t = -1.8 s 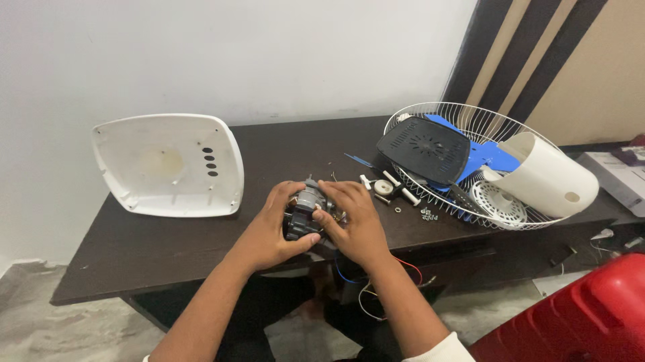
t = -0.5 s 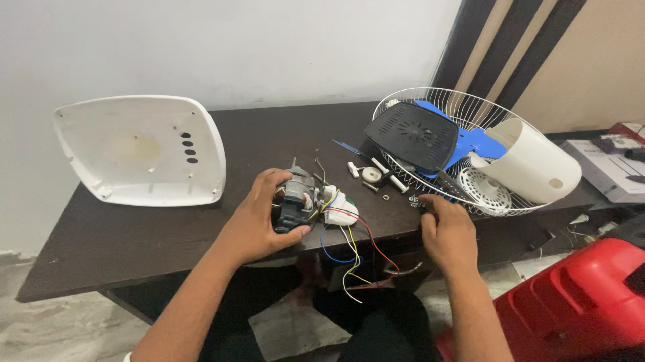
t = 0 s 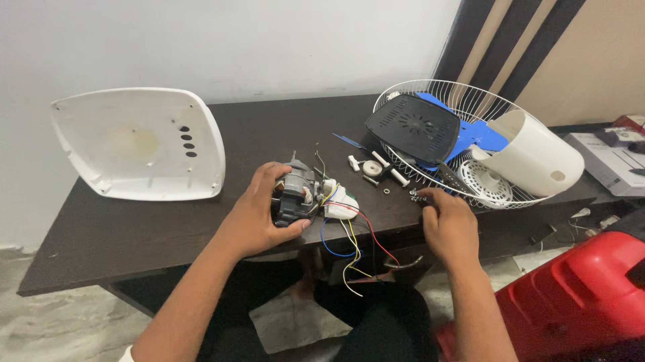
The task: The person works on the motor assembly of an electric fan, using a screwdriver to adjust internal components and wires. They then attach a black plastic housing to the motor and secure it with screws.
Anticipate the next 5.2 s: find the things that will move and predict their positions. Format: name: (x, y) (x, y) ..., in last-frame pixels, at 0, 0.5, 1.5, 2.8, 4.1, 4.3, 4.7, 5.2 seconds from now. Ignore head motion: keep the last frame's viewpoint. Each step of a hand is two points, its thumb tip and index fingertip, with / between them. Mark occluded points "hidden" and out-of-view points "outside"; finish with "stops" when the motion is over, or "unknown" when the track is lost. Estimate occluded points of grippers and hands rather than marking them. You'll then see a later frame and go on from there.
right hand: (430, 207)/(422, 193) (429, 203)/(423, 188) (434, 201)/(424, 190) (447, 206)/(450, 198) (443, 206)/(446, 204) (443, 204)/(448, 205) (426, 209)/(429, 207) (429, 208)/(430, 206)

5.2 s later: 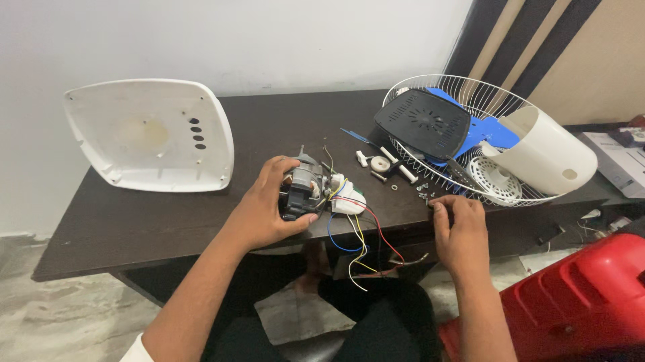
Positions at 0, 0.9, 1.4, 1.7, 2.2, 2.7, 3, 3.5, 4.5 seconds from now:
small metal screw: (429, 204) (432, 203) (314, 198) (316, 195) (320, 195) stops
left hand: (312, 221)/(297, 161) (312, 220)/(296, 162) (314, 225)/(296, 161) (316, 232)/(297, 163) stops
right hand: (438, 205)/(439, 203) (435, 209)/(439, 205) (319, 205)/(319, 198) (320, 203)/(319, 199) (322, 203)/(321, 201) (321, 198)/(323, 199) (323, 196)/(325, 198) (321, 198)/(327, 192) (324, 196)/(320, 195)

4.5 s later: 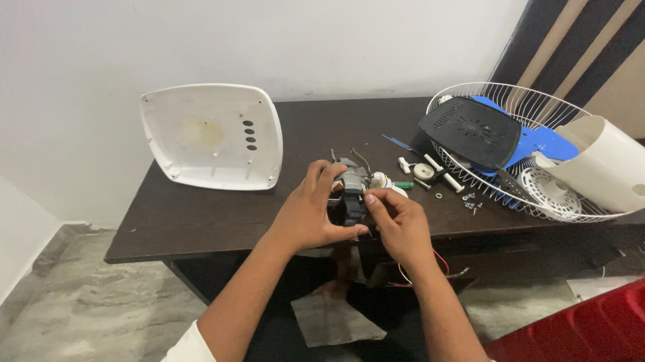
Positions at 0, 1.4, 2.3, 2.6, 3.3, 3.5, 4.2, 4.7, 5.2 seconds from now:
green-handled screwdriver: (396, 185) (387, 224) (376, 239) (375, 238) (375, 238) (373, 240) (373, 237) (374, 232) (373, 225)
right hand: (369, 198)/(364, 197) (403, 232)/(396, 229) (375, 247)/(386, 232) (377, 248)/(390, 231) (376, 251)/(387, 234) (376, 250)/(387, 233) (376, 247)/(388, 230) (376, 235)/(387, 238) (380, 232)/(390, 225)

